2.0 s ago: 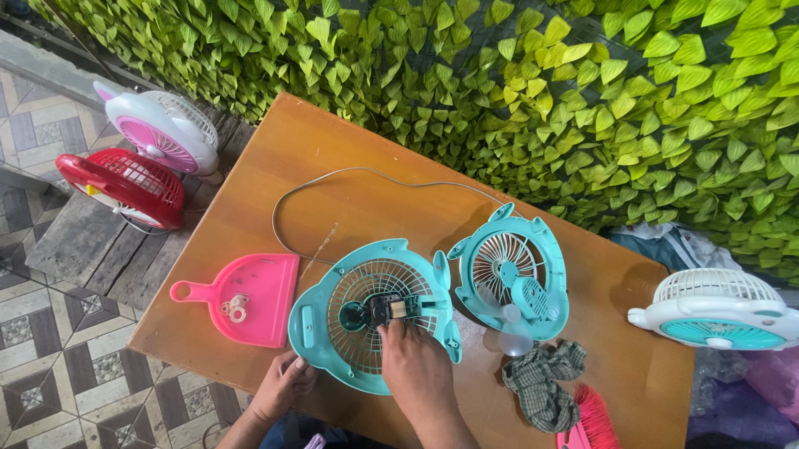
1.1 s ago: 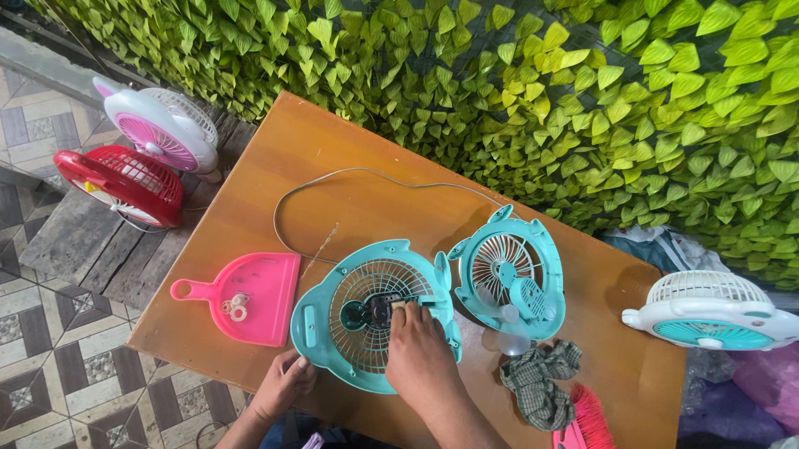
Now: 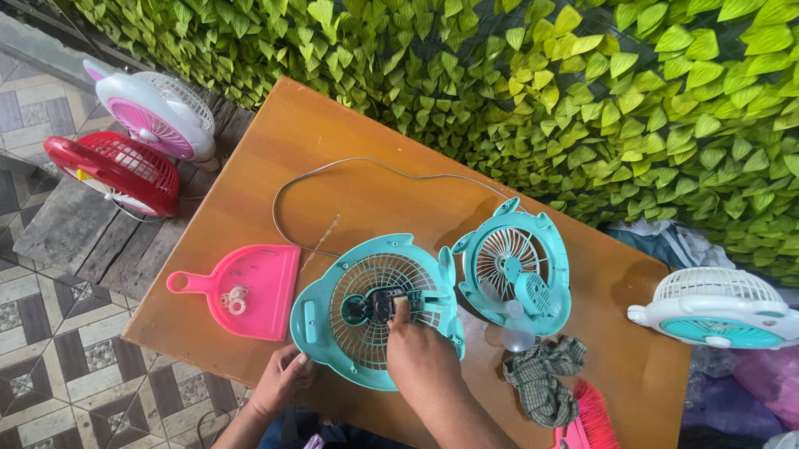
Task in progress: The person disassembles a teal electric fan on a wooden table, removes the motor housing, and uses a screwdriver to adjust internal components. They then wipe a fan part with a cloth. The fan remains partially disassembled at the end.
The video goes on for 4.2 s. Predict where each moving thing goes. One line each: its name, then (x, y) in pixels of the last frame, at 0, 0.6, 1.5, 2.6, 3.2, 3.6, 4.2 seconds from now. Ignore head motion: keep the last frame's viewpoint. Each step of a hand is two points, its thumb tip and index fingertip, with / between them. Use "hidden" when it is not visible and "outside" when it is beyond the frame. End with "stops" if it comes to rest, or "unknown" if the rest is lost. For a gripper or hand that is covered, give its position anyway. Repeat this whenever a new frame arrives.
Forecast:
right hand: (400, 342)/(407, 324) (398, 340)/(395, 327) (406, 343)/(416, 326) (400, 340)/(411, 346) stops

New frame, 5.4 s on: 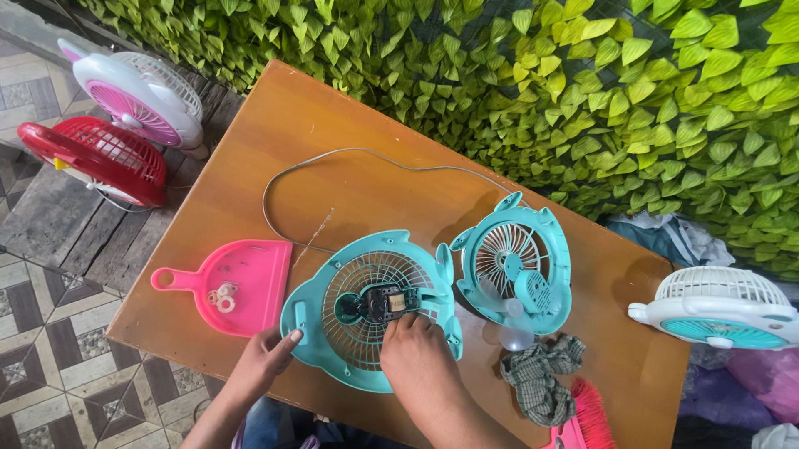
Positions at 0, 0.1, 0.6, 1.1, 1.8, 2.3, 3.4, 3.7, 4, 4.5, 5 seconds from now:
teal fan housing with motor: (371, 309) (371, 307) (365, 309) (377, 306) (384, 305) (387, 307) (391, 309) (371, 307) (365, 306) stops
yellow-handled screwdriver: hidden hidden hidden (475, 360) (457, 366) (457, 369) (474, 354) (408, 315) (392, 304) (385, 300) hidden
left hand: (299, 333)/(303, 346) (303, 326)/(305, 343) (298, 340)/(297, 362) (243, 352)/(261, 334) (381, 288)/(388, 278) (386, 290)/(384, 283) (236, 347)/(254, 350) (265, 355)/(284, 355) (271, 353)/(288, 357) (274, 353)/(290, 355) (274, 355)/(289, 344)
right hand: (408, 348)/(410, 339) (403, 358)/(404, 349) (397, 314)/(408, 336) (483, 359)/(465, 366) (469, 379)/(454, 377) (468, 380)/(457, 377) (471, 360)/(478, 351) (397, 318)/(408, 308) (381, 308)/(391, 298) (374, 304)/(385, 295) (368, 311)/(368, 294)

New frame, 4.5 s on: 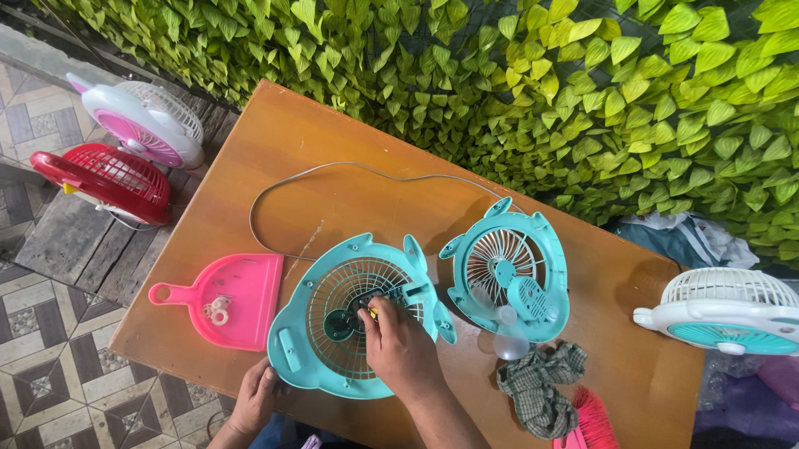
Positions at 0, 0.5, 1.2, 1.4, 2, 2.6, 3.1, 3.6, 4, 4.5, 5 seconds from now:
left hand: (273, 368)/(290, 369) (273, 369)/(289, 359) (279, 374)/(290, 352) (277, 375)/(286, 350) (284, 374)/(293, 348) (285, 374)/(293, 350) (285, 372)/(294, 351) (292, 361)/(294, 337) (304, 352)/(294, 339) stops
right hand: (361, 316)/(372, 307) (357, 323)/(356, 306) (373, 319)/(374, 304) (361, 313)/(365, 275) (355, 312)/(367, 316) (373, 308)/(374, 293) (361, 301)/(357, 290) (360, 311)/(355, 296) (358, 308)/(357, 296) (361, 308)/(366, 308) (370, 313)/(370, 281)

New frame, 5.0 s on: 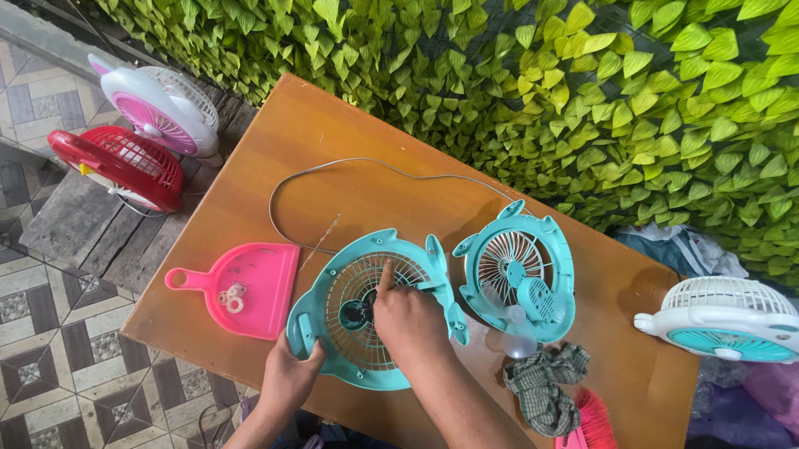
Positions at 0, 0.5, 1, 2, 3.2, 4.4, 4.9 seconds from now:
right hand: (393, 306)/(392, 276) (379, 299)/(387, 299) (380, 310)/(382, 308) (385, 306)/(386, 302) (405, 346)/(409, 338) (404, 348)/(403, 341) (390, 333)/(405, 330)

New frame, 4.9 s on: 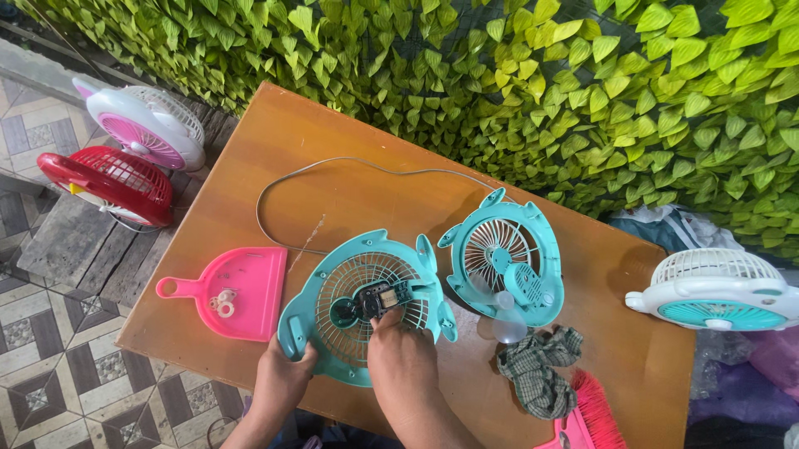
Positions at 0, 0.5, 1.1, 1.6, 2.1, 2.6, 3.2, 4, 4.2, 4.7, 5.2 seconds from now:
teal fan housing with motor: (366, 307) (365, 306) (363, 305) (362, 306) (363, 304) (365, 305) (354, 305) (363, 283) (373, 250) stops
yellow-handled screwdriver: hidden hidden hidden hidden hidden (489, 377) (470, 394) (462, 384) (461, 385) (467, 382) (467, 382)
translucent fan blade: (504, 303) (504, 303) (504, 303) (504, 303) (504, 303) (504, 303) (504, 303) (504, 303) (504, 303) (504, 303) (480, 350)
left hand: (312, 342)/(300, 336) (313, 344)/(301, 339) (310, 340)/(300, 333) (310, 341)/(302, 337) (310, 340)/(299, 336) (301, 336)/(300, 331) (277, 336)/(288, 341) (329, 322)/(344, 332) (343, 288)/(354, 294) (333, 358)/(346, 361) (351, 380)/(361, 381)
right hand: (378, 327)/(393, 323) (385, 338)/(388, 308) (379, 305)/(387, 303) (380, 305)/(385, 302) (362, 308)/(369, 299) (485, 387)/(494, 375) (476, 406)/(487, 394) (465, 395)/(475, 387) (465, 396)/(474, 388) (512, 344)/(524, 338) (496, 383)/(492, 376)

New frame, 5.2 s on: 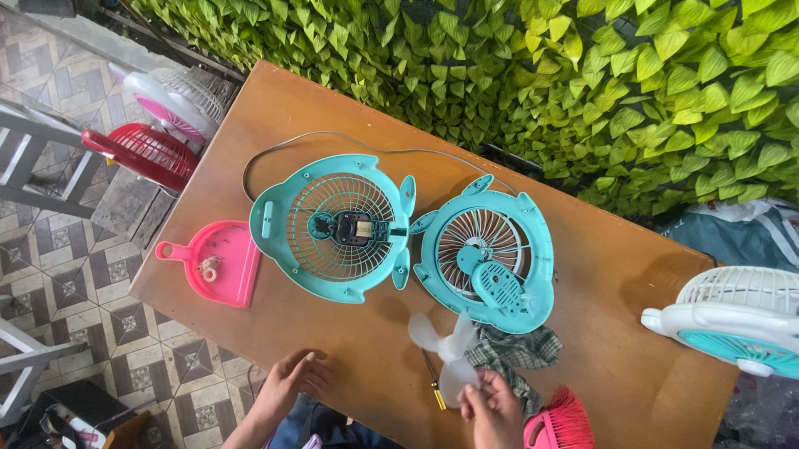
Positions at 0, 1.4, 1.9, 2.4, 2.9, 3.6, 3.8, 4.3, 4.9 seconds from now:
translucent fan blade: (451, 349) (466, 290) (466, 297) stops
small teal slotted motor cover: (496, 284) (508, 352) (320, 363) (321, 348) (309, 333) (307, 342) (310, 341) (319, 338) (321, 326)
green checkered cloth: (512, 357) (512, 357) (510, 363) (511, 413) (364, 391) (337, 337) (327, 341) (367, 331) (340, 327)
left hand: (311, 355)/(326, 358) (420, 319)/(421, 306) (318, 351)/(332, 347) (313, 333)/(316, 330) (305, 361)/(288, 317) (307, 360)/(300, 320) (309, 356)/(303, 317) (319, 362)/(309, 319) (313, 346)/(319, 307)
right hand: (468, 388)/(467, 380) (486, 374)/(532, 367) (484, 391)/(518, 378) (506, 448)/(522, 429) (368, 440)/(380, 422) (325, 355)/(317, 325) (316, 358)/(309, 332) (337, 353)/(342, 334) (349, 290)/(343, 298)

